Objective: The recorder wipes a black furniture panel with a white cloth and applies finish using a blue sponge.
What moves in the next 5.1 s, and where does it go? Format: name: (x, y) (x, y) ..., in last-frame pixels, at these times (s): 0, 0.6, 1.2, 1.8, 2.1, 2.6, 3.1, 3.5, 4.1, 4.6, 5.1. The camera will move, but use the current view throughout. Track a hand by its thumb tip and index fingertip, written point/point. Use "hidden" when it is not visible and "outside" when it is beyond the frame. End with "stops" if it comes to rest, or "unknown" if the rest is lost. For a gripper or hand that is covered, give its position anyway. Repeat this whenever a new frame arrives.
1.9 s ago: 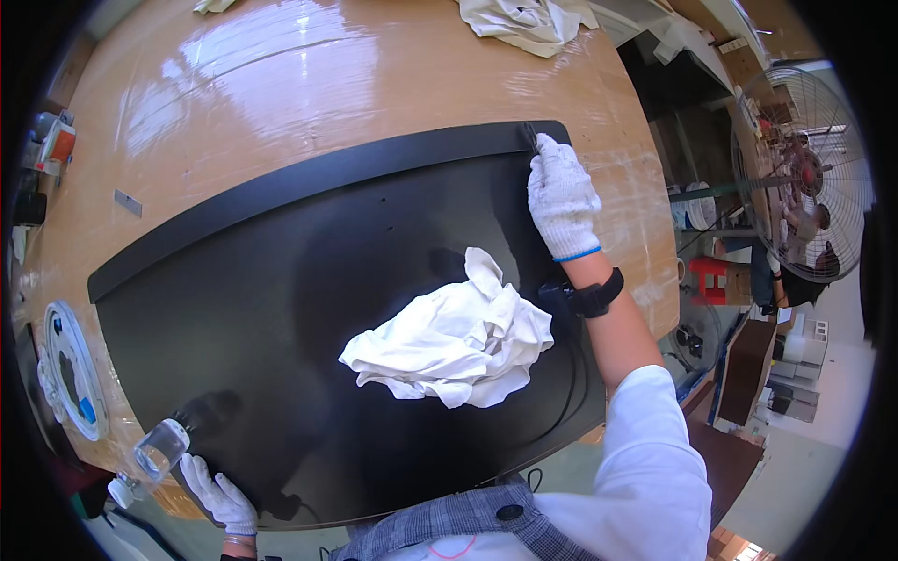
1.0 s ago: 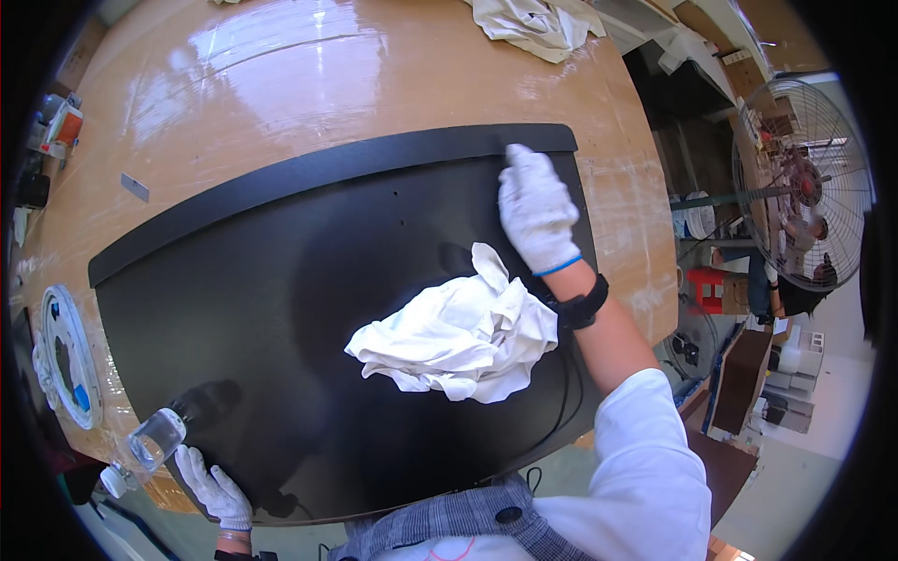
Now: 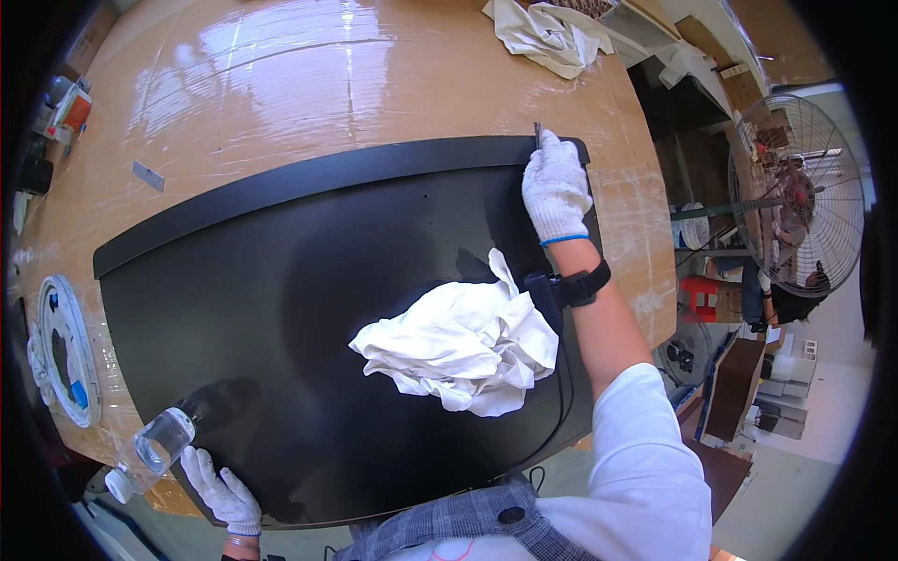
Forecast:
scraper blade with black grip: (539, 135) (438, 135) (415, 117) (573, 139) (582, 147) (575, 148) (576, 149) (575, 149) (577, 149) (568, 143) (449, 71)
right hand: (535, 149)/(541, 135) (448, 159)/(451, 149) (429, 143)/(431, 122) (577, 153)/(583, 138) (578, 161)/(583, 147) (575, 163)/(579, 149) (575, 163)/(580, 150) (577, 164)/(582, 152) (578, 165)/(582, 151) (562, 159)/(566, 145) (420, 99)/(443, 81)

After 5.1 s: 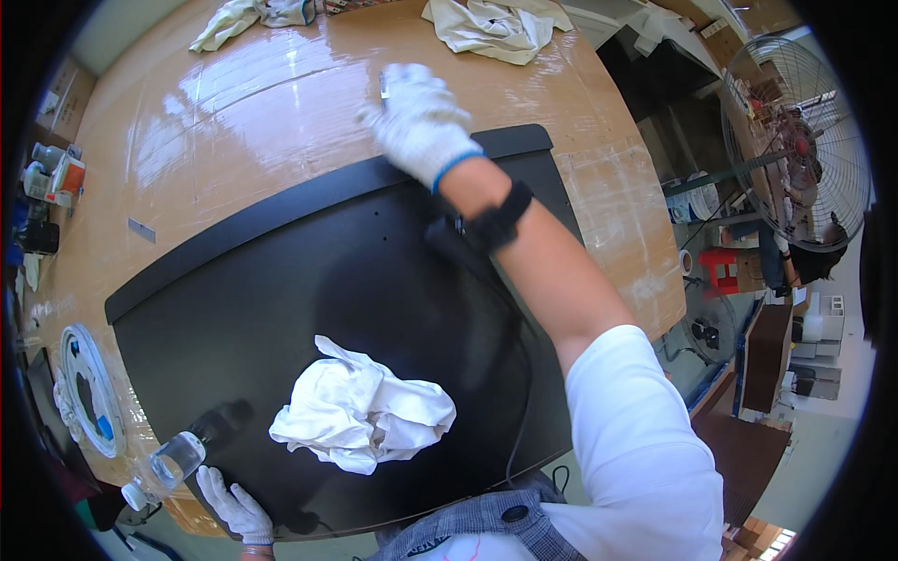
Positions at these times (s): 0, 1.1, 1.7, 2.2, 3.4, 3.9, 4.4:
white wiping cloth: (362, 411) (398, 174) (171, 294) (318, 329) (329, 312) (293, 294) (257, 232)
scraper blade with black grip: (383, 87) (368, 98) stops
clear plastic bottle with white cap: (168, 466) (168, 466) (148, 440) (104, 350) (76, 245) (69, 297) (65, 287)
left hand: (231, 487)/(210, 470) (230, 479)/(187, 472) (182, 453)/(152, 417) (119, 369)/(90, 339) (87, 247)/(79, 241) (94, 337)/(72, 319) (232, 493)/(193, 474)
right hand: (357, 121)/(380, 98) (402, 163)/(395, 130) (148, 314)/(125, 278) (294, 350)/(266, 323) (316, 341)/(277, 284) (231, 300)/(226, 266) (204, 245)/(174, 220)

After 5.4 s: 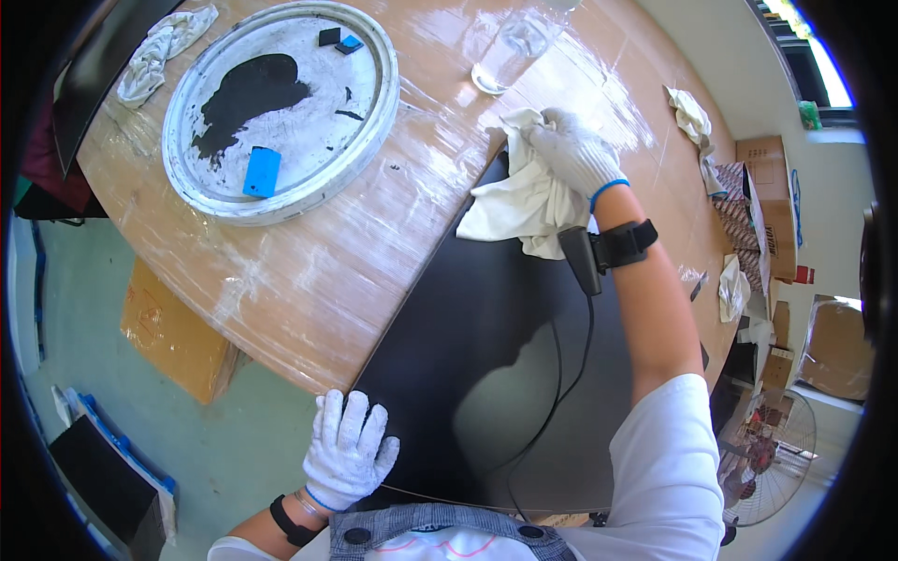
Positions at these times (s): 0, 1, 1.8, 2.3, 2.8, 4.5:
white wiping cloth: (526, 196) (545, 228) (666, 350) (652, 336) (655, 335) (652, 348)
left hand: (387, 443)/(378, 411) (377, 445)/(371, 413) (346, 428)/(343, 398) (335, 425)/(327, 393) (338, 426)/(332, 394) (328, 419)/(319, 384)
right hand: (535, 138)/(551, 135) (551, 163)/(557, 159) (686, 318)/(689, 315) (668, 303)/(670, 294) (669, 304)/(669, 291) (666, 328)/(673, 312)

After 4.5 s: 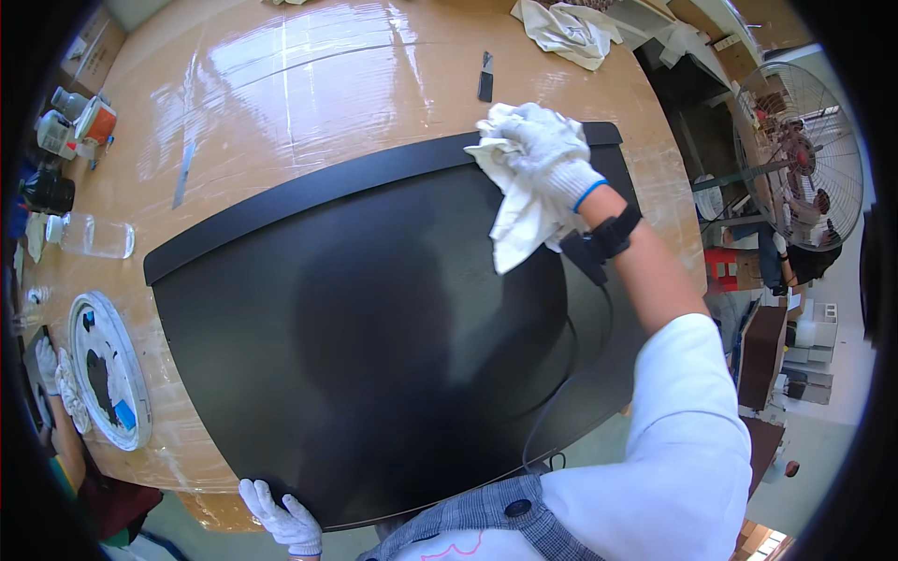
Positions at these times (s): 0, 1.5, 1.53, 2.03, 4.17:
black furniture panel: (400, 323) (400, 323) (400, 323) (400, 323) (381, 306)
white wiping cloth: (522, 189) (551, 184) (576, 190) (633, 361) (314, 40)
left hand: (283, 496)/(256, 479) (277, 495)/(251, 479) (277, 497)/(252, 479) (299, 486)/(272, 471) (290, 497)/(281, 480)
right hand: (515, 154)/(505, 130) (554, 150)/(547, 129) (577, 149)/(570, 130) (652, 315)/(658, 303) outside/(333, 10)

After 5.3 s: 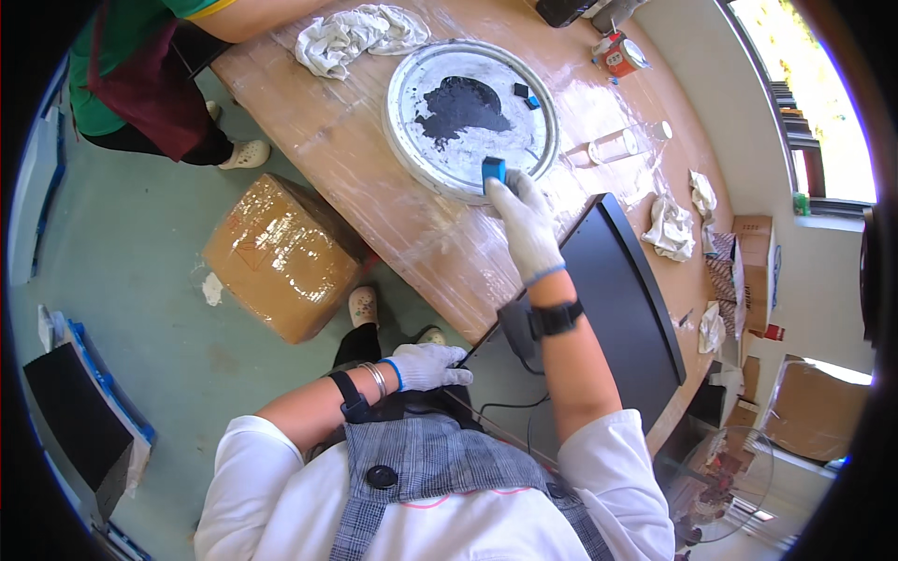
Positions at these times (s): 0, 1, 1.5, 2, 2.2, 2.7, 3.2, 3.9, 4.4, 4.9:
black furniture panel: (596, 330) (569, 327) (593, 345) (599, 342) (599, 339) (597, 337) (595, 339) (597, 336) (588, 344) (589, 343)
blue sponge: (494, 174) (565, 415) (418, 389) (405, 399) (406, 395) (406, 399) (408, 388) (424, 399) (421, 402) (497, 326)
left hand: (474, 378)/(459, 358) (448, 375)/(440, 350) (479, 397)/(480, 379) (480, 399)/(482, 386) (480, 399)/(480, 391) (479, 397)/(478, 390) (485, 395)/(483, 386) (482, 397)/(483, 380) stops
right hand: (488, 186)/(498, 187) (568, 413)/(575, 388) (440, 375)/(413, 347) (437, 385)/(404, 382) (434, 381)/(403, 376) (436, 385)/(407, 384) (437, 377)/(411, 374) (443, 389)/(428, 366) (447, 389)/(424, 375) (505, 316)/(501, 292)

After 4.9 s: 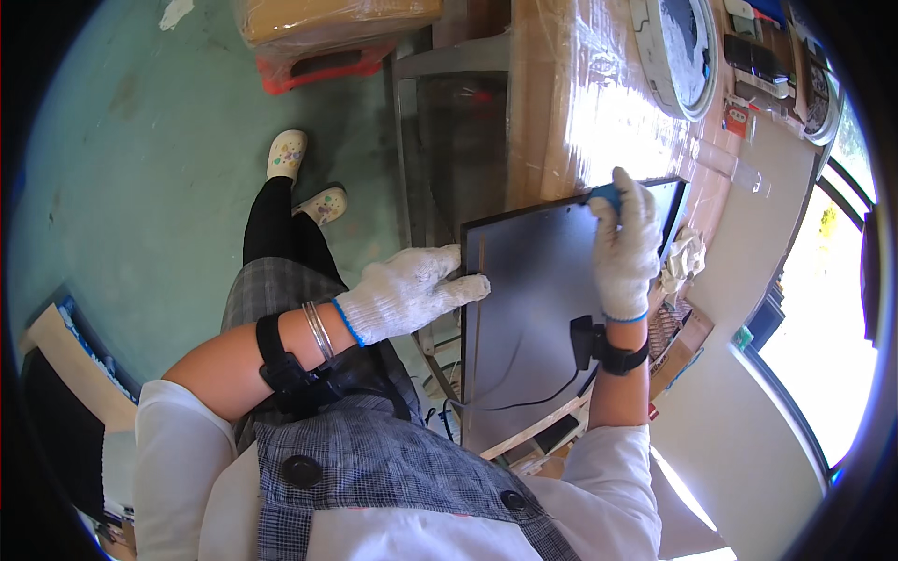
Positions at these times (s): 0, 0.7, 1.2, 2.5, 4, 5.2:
black furniture panel: (547, 302) (556, 289) (567, 285) (604, 302) (629, 284) (619, 309)
blue sponge: (606, 199) (579, 201) (650, 193) (632, 212) (673, 200) (550, 262)
left hand: (488, 287)/(482, 272) (470, 292)/(416, 296) (461, 298)/(422, 297) (443, 298)/(433, 264) (476, 291)/(466, 263) (437, 199)/(426, 164)
right hand: (594, 198)/(615, 169) (570, 211)/(599, 172) (642, 195)/(661, 174) (624, 220)/(647, 197) (664, 203)/(682, 191) (557, 265)/(560, 226)

